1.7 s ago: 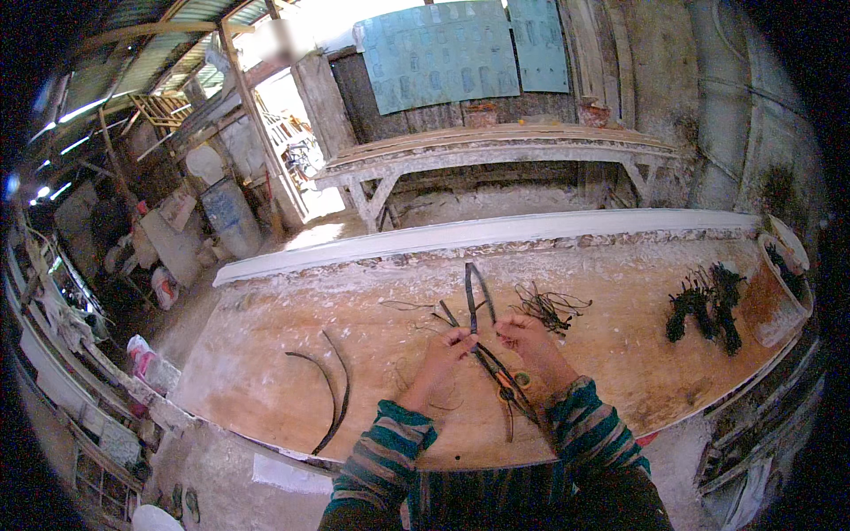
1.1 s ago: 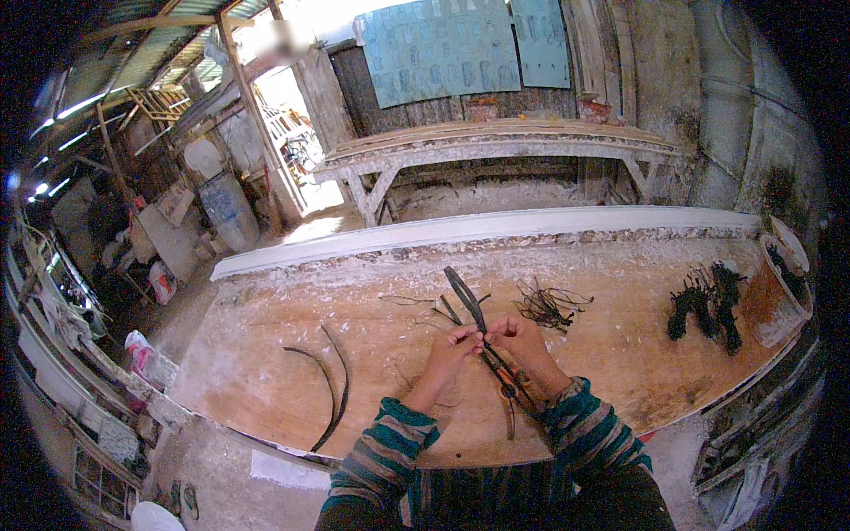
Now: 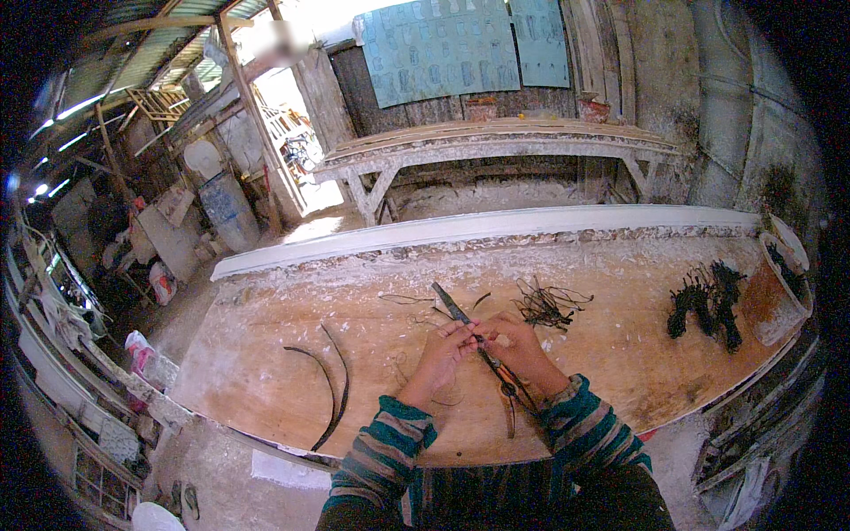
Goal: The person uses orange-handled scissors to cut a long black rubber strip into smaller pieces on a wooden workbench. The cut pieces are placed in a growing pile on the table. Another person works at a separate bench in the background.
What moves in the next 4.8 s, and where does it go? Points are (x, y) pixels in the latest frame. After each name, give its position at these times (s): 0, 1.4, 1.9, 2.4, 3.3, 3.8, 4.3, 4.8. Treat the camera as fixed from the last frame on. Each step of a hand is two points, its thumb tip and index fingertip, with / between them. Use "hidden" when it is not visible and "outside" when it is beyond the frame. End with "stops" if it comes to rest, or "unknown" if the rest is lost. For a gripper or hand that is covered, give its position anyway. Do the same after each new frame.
black rubber strip: (452, 305) (450, 304) (460, 295) (484, 300) (502, 310) (501, 314) (486, 336) (483, 330)

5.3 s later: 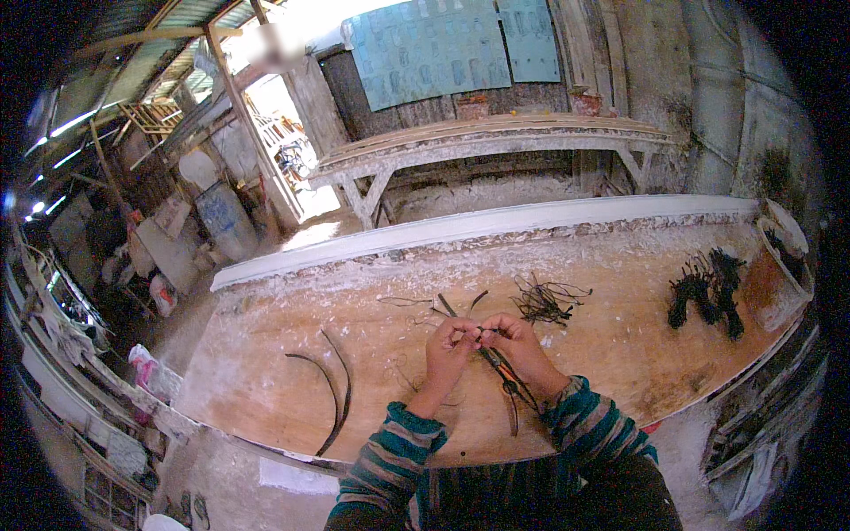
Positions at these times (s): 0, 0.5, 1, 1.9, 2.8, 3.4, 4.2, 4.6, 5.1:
black rubber strip: (482, 331) (482, 328) (481, 330) (476, 332) (475, 332) (478, 341) (476, 320) (464, 332) (514, 333)
left hand: (476, 330)/(474, 326) (476, 332)/(476, 327) (477, 334)/(478, 325) (466, 328)/(465, 327) (473, 328)/(479, 329) (473, 327)/(473, 324) (454, 325)/(458, 317) (449, 320)/(451, 324) (507, 363)/(502, 362)
right hand: (483, 335)/(481, 333) (488, 332)/(483, 328) (489, 333)/(486, 329) (480, 334)/(480, 330) (480, 339)/(482, 332) (477, 344)/(478, 328) (499, 319)/(498, 317) (483, 344)/(474, 336) (524, 307)/(527, 294)

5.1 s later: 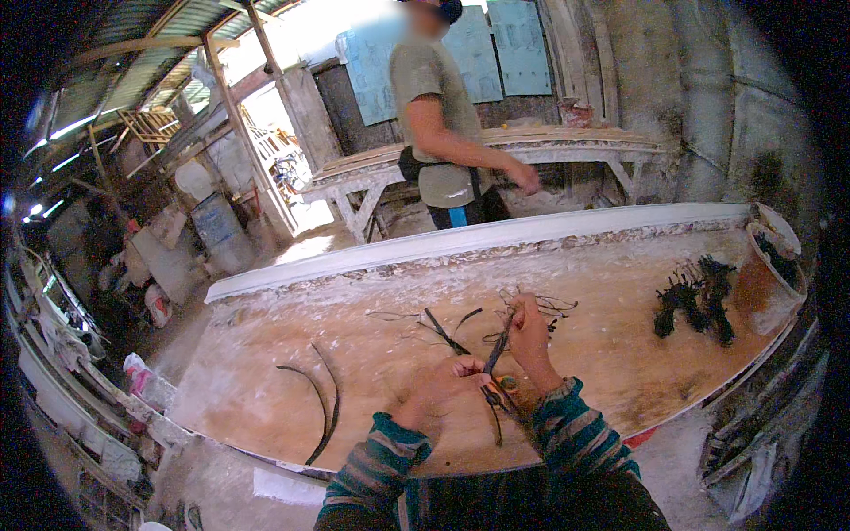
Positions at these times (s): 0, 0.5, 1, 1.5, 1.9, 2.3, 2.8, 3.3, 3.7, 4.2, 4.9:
black rubber strip: (498, 346) (458, 339) (426, 362) (487, 350) (476, 334) (431, 359) (459, 348) (492, 337) (445, 338) (465, 338) (457, 336)
left hand: (490, 375)/(485, 375) (434, 333)/(430, 335) (418, 337)/(420, 334) (478, 378)/(473, 377) (456, 351)/(448, 353) (418, 329)/(418, 328) (454, 350)/(453, 347) (481, 351)/(472, 352) (430, 322)/(424, 319) (461, 343)/(455, 343) (435, 328)/(431, 332)
right hand: (508, 320)/(510, 308) (476, 343)/(476, 333) (443, 391)/(439, 379) (500, 323)/(502, 323) (501, 324)/(500, 316) (446, 395)/(443, 385) (472, 353)/(475, 352) (507, 318)/(508, 316) (466, 363)/(469, 360) (469, 356)/(477, 354) (479, 345)/(482, 339)

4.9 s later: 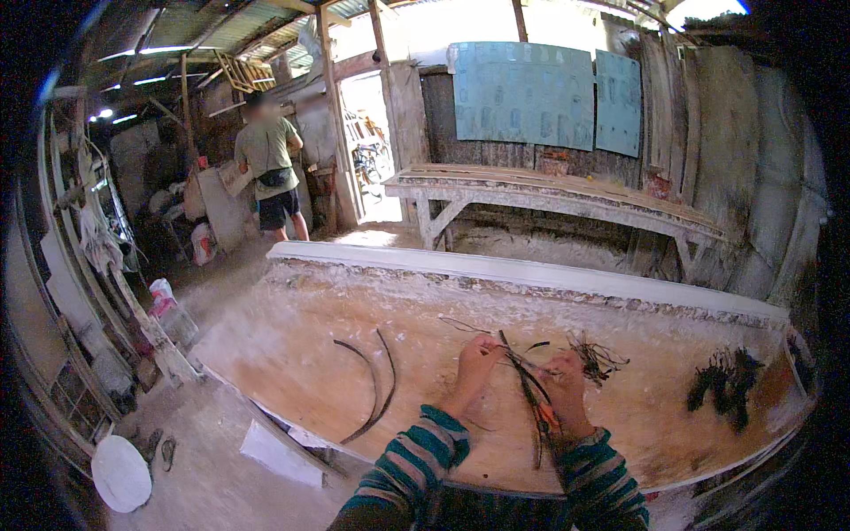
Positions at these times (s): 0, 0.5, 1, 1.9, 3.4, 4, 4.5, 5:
black rubber strip: (523, 361) (506, 377) (556, 384) (505, 365) (500, 371) (505, 379) (552, 378) (559, 384)
left hand: (506, 348)/(499, 351) (506, 354)/(505, 355) (548, 399)/(546, 399) (493, 350)/(490, 352) (496, 347)/(492, 348) (505, 356)/(503, 352) (537, 392)/(536, 390) (553, 405)/(553, 410)
right hand: (541, 374)/(545, 370) (511, 402)/(511, 397) (570, 361)/(574, 361) (516, 393)/(520, 386) (510, 400)/(511, 391) (508, 405)/(512, 396) (567, 366)/(568, 366) (566, 361)/(570, 366)

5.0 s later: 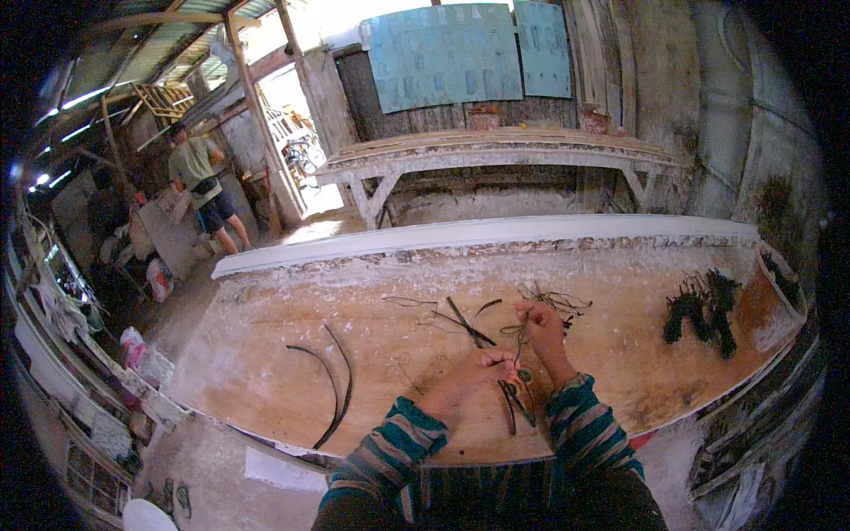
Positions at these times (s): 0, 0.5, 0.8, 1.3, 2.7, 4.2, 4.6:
black rubber strip: (518, 342) (514, 335) (483, 319) (456, 334) (478, 334) (482, 303) (489, 266)
left hand: (514, 367)/(516, 372) (496, 354)/(499, 359) (458, 322)/(459, 323) (432, 312)/(435, 314) (471, 348)/(476, 343) (427, 317)/(426, 311) (454, 328)/(452, 325)
right hand: (522, 317)/(526, 321) (519, 311)/(519, 311) (509, 321)/(512, 321) (480, 356)/(481, 352) (498, 342)/(503, 333) (549, 299)/(535, 297) (537, 304)/(530, 296)

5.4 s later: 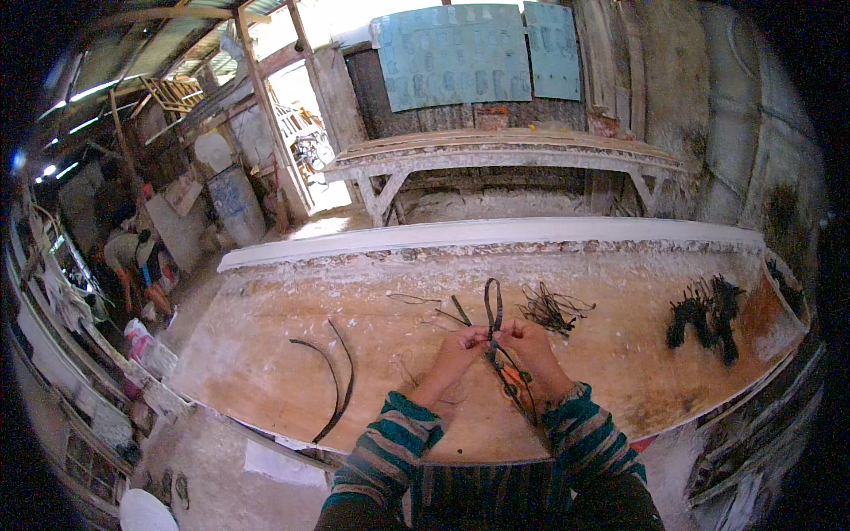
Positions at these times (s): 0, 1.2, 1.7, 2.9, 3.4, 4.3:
black rubber strip: (493, 303) (500, 301) (496, 308) (470, 316) (456, 314) (474, 301)
left hand: (488, 344)/(493, 334) (496, 355)/(502, 327) (489, 343)/(496, 334) (472, 328)/(475, 321) (476, 332)/(480, 329) (482, 335)/(476, 335)

